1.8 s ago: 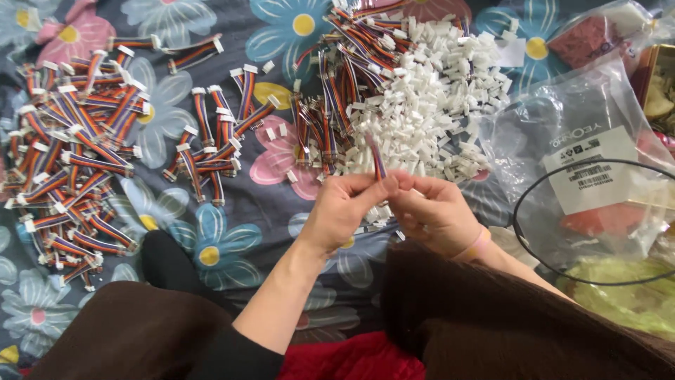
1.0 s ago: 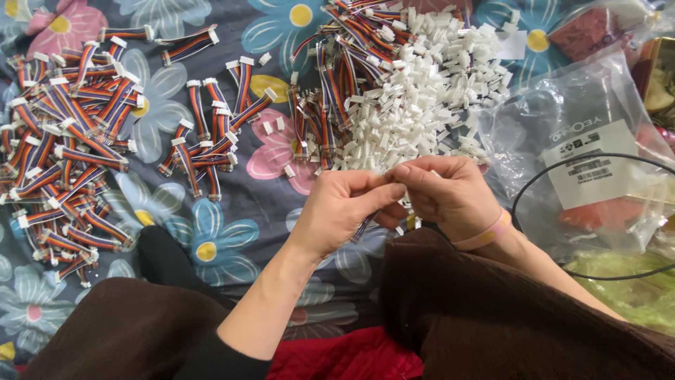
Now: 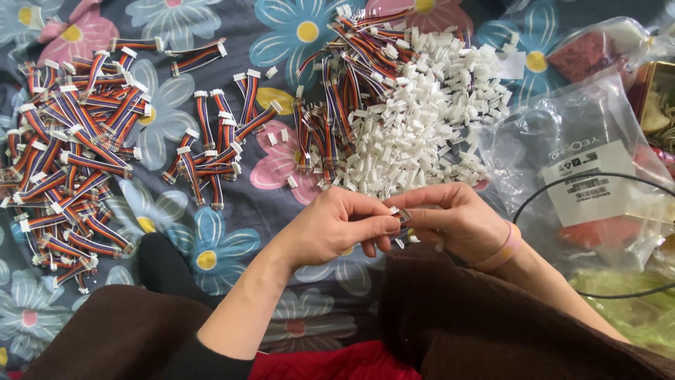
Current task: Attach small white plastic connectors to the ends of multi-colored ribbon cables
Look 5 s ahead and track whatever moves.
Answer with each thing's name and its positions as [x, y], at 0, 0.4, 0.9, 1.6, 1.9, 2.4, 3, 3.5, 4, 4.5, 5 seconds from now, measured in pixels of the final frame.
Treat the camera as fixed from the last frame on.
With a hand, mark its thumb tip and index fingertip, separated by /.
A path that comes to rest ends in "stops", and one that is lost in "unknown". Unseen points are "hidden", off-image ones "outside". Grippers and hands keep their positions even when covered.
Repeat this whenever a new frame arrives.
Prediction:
multi-colored ribbon cable: [385, 218] [358, 237] [349, 237] [370, 223] [368, 219] [364, 223] [370, 223] [368, 226] [376, 214] [376, 214] hidden
left hand: [396, 226]/[399, 237] [384, 229]/[385, 240] [384, 228]/[386, 238] [379, 231]/[380, 238] [375, 229]/[378, 238] [381, 205]/[375, 226] [383, 206]/[381, 231] [380, 206]/[377, 229] [381, 216]/[387, 234] [378, 219]/[382, 238] [271, 175]/[267, 152]
right hand: [401, 220]/[390, 205] [402, 219]/[393, 208] [403, 219]/[395, 205] [394, 222]/[394, 210] [381, 219]/[383, 206] [389, 215]/[389, 206] [392, 218]/[392, 209] [392, 221]/[392, 213] [398, 213]/[398, 203] [389, 219]/[392, 207] [408, 185]/[399, 196]

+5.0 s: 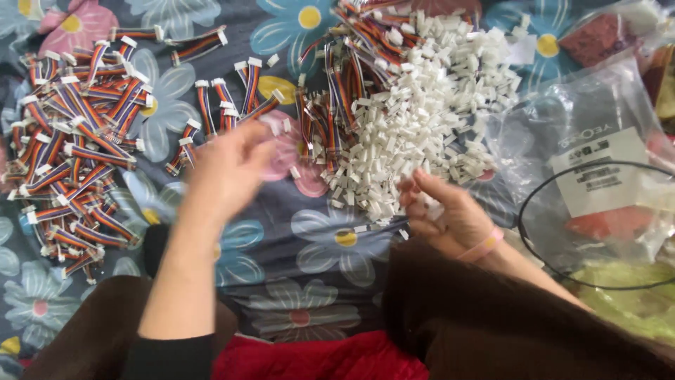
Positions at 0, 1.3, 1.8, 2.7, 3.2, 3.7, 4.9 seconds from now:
multi-colored ribbon cable: hidden hidden hidden [375, 182] [370, 194] [392, 192] [392, 208]
left hand: [274, 165]/[270, 141] [354, 166]/[337, 176] [340, 142]/[332, 160] [380, 186]/[394, 181] [371, 166]/[386, 167] [404, 198]/[405, 206] [398, 216]/[401, 218]
right hand: [414, 174]/[405, 185] [386, 184]/[377, 186] [389, 183]/[379, 185] [387, 200]/[393, 220] [371, 220]/[384, 241] [397, 174]/[390, 182] [399, 204]/[384, 201]

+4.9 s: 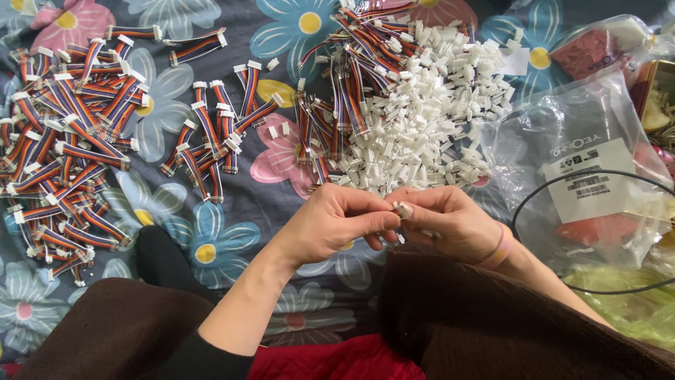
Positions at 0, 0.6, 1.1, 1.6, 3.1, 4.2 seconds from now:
multi-colored ribbon cable: [392, 214] [384, 224] [367, 224] [371, 217] [373, 211] [185, 192]
small white plastic connector: [399, 207] [390, 216] [393, 205] [393, 206] [388, 206] [201, 175]
left hand: [399, 222]/[401, 224] [392, 236]/[395, 239] [386, 225]/[383, 231] [384, 223]/[384, 230] [372, 212]/[373, 231] [345, 133]/[342, 149]
right hand: [399, 210]/[383, 207] [387, 221]/[375, 211] [399, 210]/[388, 200] [399, 214]/[393, 204] [388, 213]/[390, 204] [399, 180]/[386, 184]

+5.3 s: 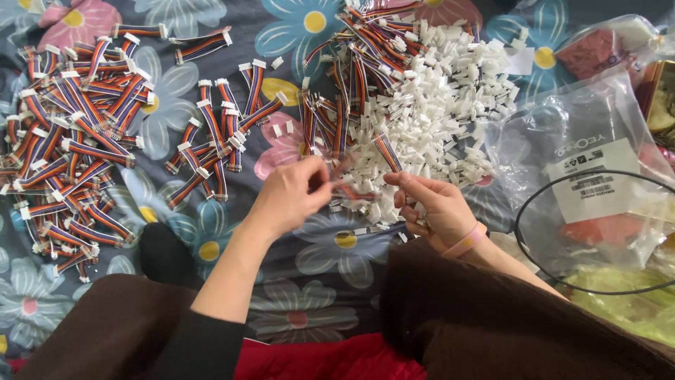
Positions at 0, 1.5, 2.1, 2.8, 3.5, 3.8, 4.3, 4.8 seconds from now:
multi-colored ribbon cable: [335, 174] [385, 239] [381, 204] [377, 215] [362, 222] [368, 215] stops
left hand: [333, 186]/[323, 184] [412, 228]/[415, 231] [391, 201]/[394, 208] [389, 220]/[390, 226] [382, 221]/[380, 228] [377, 220]/[375, 225] [384, 210]/[383, 219] [376, 210]/[380, 225]
right hand: [400, 171]/[386, 177] [394, 189]/[395, 211] [408, 188]/[392, 175] [399, 208]/[390, 199] [399, 210]/[390, 198] [394, 213]/[388, 201] stops

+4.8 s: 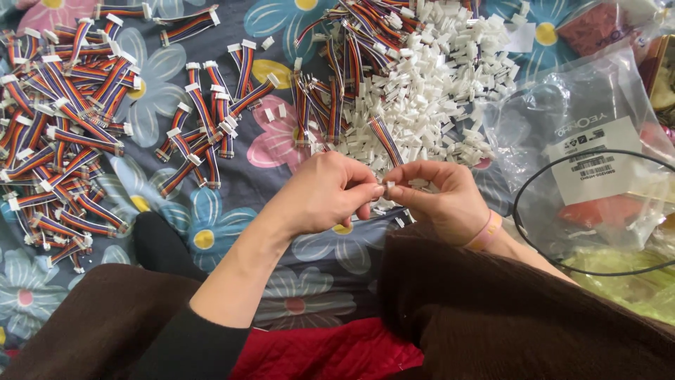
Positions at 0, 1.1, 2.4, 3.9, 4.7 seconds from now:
multi-colored ribbon cable: [371, 192] [208, 169] stops
multi-colored ribbon cable: [385, 142] [380, 167] [389, 181] [394, 202] [372, 201]
small white plastic connector: [389, 186] [219, 144] stops
left hand: [376, 192]/[380, 208] [364, 170]/[379, 152] [404, 184]/[405, 186] [402, 212]/[402, 220] [380, 202]/[384, 207]
right hand: [389, 193]/[393, 181] [395, 180]/[400, 191] [402, 161]/[393, 170] [400, 197]/[390, 193] [400, 195]/[395, 185]

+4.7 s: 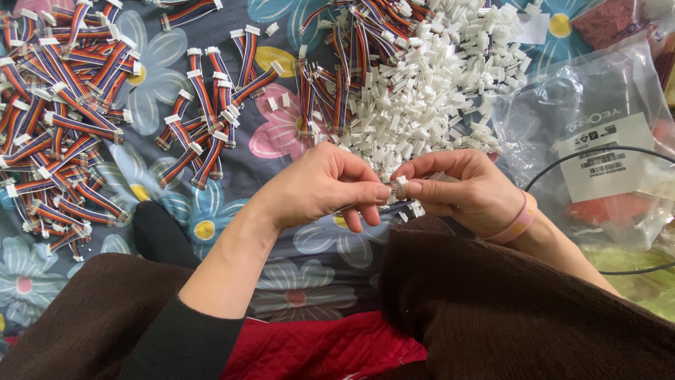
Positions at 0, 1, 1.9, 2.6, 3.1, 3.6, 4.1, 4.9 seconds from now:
multi-colored ribbon cable: [378, 196] [381, 183] [247, 122] stops
multi-colored ribbon cable: hidden hidden [359, 178] [364, 180] [391, 157] [416, 160] [394, 142] [377, 222]
small white plastic connector: [401, 182] [394, 176] [256, 93] stops
left hand: [386, 197]/[390, 202] [381, 187]/[385, 206] [338, 191]/[341, 167] [348, 182]/[345, 178] [380, 173]/[384, 169] [387, 158]/[390, 153] [409, 161]/[413, 160] [420, 188]/[424, 193]
right hand: [406, 191]/[401, 180] [395, 185]/[399, 173] [415, 141]/[404, 156] [392, 171]/[381, 182] [396, 175]/[389, 186] [434, 163]/[437, 151] [402, 168]/[403, 170] [398, 168]/[394, 171]

